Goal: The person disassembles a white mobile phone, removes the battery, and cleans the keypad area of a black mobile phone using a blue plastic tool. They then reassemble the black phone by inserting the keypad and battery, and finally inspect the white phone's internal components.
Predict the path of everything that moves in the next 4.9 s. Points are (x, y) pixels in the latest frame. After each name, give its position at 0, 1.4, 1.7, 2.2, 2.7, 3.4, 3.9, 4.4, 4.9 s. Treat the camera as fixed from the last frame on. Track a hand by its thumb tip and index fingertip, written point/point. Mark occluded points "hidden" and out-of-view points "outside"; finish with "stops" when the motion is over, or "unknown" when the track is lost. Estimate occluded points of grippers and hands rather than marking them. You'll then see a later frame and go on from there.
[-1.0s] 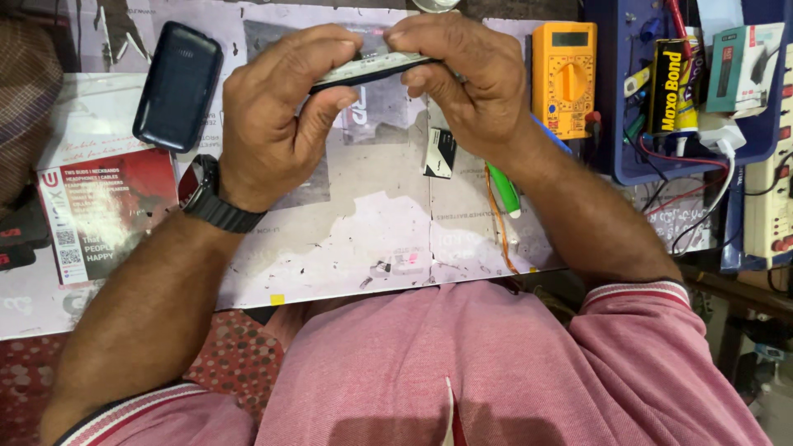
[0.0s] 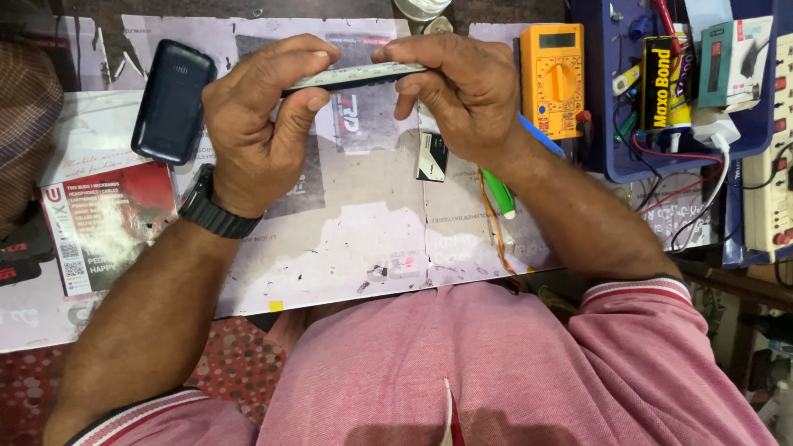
black and white keypad phone body: (354, 77) (363, 119) (365, 122) (367, 107) (368, 108) (376, 90) (370, 89) (368, 84) (365, 84)
left hand: (331, 90)/(323, 56) (374, 134)/(352, 101) (377, 133)/(355, 107) (363, 123)/(350, 91) (363, 122)/(351, 100) (354, 119)/(344, 100) (328, 86)/(340, 79) (346, 108)/(336, 70) (332, 96)/(330, 73)
right hand: (402, 80)/(391, 52) (373, 128)/(374, 97) (376, 128)/(376, 102) (375, 120)/(380, 87) (374, 121)/(376, 87) (396, 93)/(394, 69) (395, 88)/(392, 51) (387, 95)/(383, 68) (389, 90)/(390, 65)

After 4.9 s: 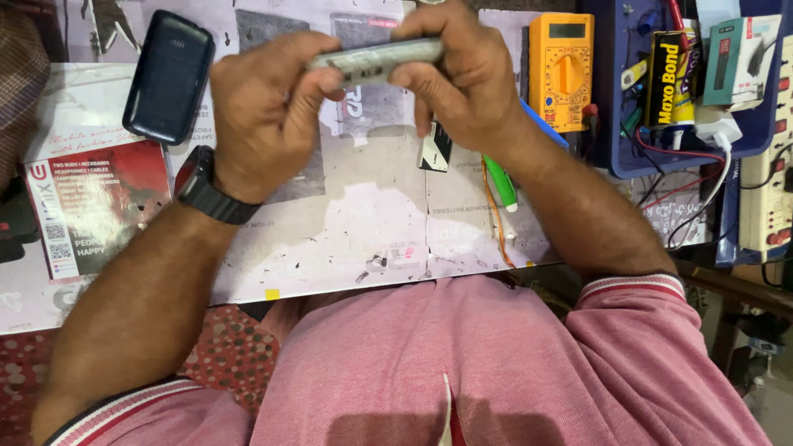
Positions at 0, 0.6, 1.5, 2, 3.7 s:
black and white keypad phone body: (374, 61) (363, 78) (354, 82) (351, 82) (333, 94)
left hand: (339, 72)/(336, 46) (356, 89)/(346, 78) (366, 99)/(350, 83) (369, 109)/(348, 77) (217, 40)/(152, 8)
right hand: (399, 69)/(400, 41) (393, 81)/(394, 47) (384, 95)/(378, 48) (380, 101)/(375, 56) (419, 114)/(420, 56)

